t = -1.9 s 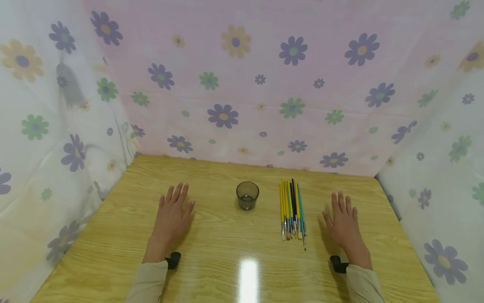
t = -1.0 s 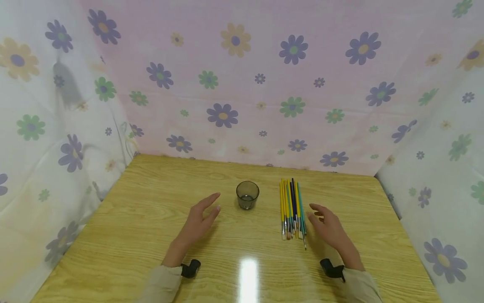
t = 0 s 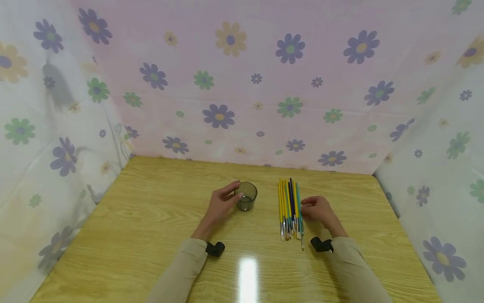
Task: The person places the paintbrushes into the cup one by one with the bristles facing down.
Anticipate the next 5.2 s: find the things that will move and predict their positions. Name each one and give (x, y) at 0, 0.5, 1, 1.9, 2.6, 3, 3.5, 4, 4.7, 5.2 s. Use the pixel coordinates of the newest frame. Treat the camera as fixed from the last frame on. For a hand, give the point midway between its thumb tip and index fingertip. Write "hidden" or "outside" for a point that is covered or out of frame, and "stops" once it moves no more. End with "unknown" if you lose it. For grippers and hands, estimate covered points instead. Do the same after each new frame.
teal paintbrush: (299, 209) (300, 209) (302, 207) (305, 206) (310, 203) (310, 202) (310, 198) (303, 199) (287, 199) (281, 185)
right hand: (296, 207) (297, 207) (297, 203) (299, 199) (304, 198) (306, 195) (306, 195) (299, 195) (283, 195) (277, 182)

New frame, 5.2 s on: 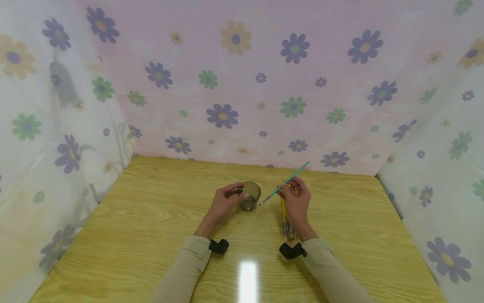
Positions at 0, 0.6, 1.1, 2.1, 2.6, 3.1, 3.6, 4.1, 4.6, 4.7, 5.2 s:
teal paintbrush: (284, 184) (275, 176) (268, 177) (264, 177) (258, 180) stops
right hand: (280, 182) (270, 174) (265, 174) (257, 177) (259, 179) (280, 190) (301, 207) stops

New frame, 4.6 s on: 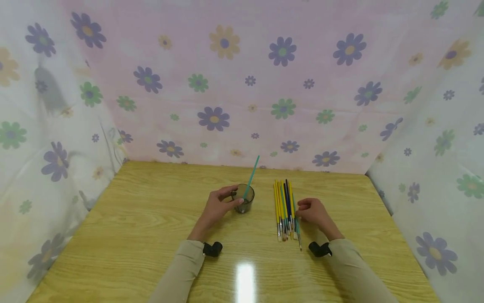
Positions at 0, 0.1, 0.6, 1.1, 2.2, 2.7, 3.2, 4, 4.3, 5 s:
thin teal paintbrush: (296, 221) (297, 221) (300, 219) (301, 218) (306, 216) (303, 215) (301, 213) (298, 206) (292, 204) (279, 201)
right hand: (292, 209) (292, 210) (295, 209) (294, 209) (300, 205) (298, 203) (297, 201) (294, 194) (289, 193) (276, 191)

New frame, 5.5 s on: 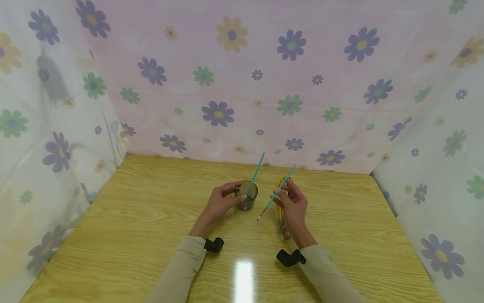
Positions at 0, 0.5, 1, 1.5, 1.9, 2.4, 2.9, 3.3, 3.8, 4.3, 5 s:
thin teal paintbrush: (277, 193) (281, 180) (275, 177) (265, 178) (259, 180) stops
right hand: (276, 184) (278, 174) (272, 172) (263, 171) (256, 174) (254, 175) (271, 186) (295, 198) stops

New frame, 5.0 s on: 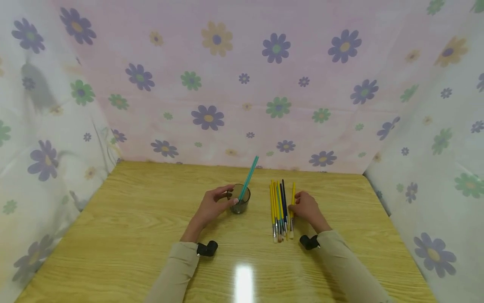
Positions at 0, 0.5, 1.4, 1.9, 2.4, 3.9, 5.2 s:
yellow paintbrush: (293, 210) (296, 210) (299, 208) (294, 202) (288, 200) (278, 176) (253, 179)
right hand: (288, 203) (290, 202) (295, 199) (290, 193) (284, 192) (272, 175) (247, 178)

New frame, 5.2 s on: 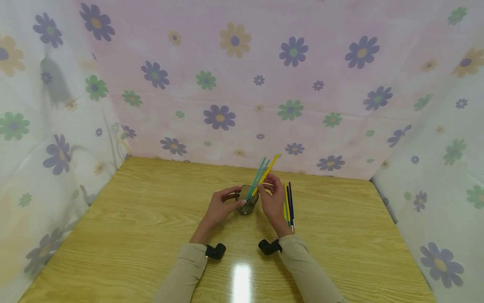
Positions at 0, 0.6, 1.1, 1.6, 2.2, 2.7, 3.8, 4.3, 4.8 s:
right hand: (256, 179) (255, 182) (263, 188) (283, 195) (293, 199) (292, 201) (291, 205) (288, 205) (287, 206)

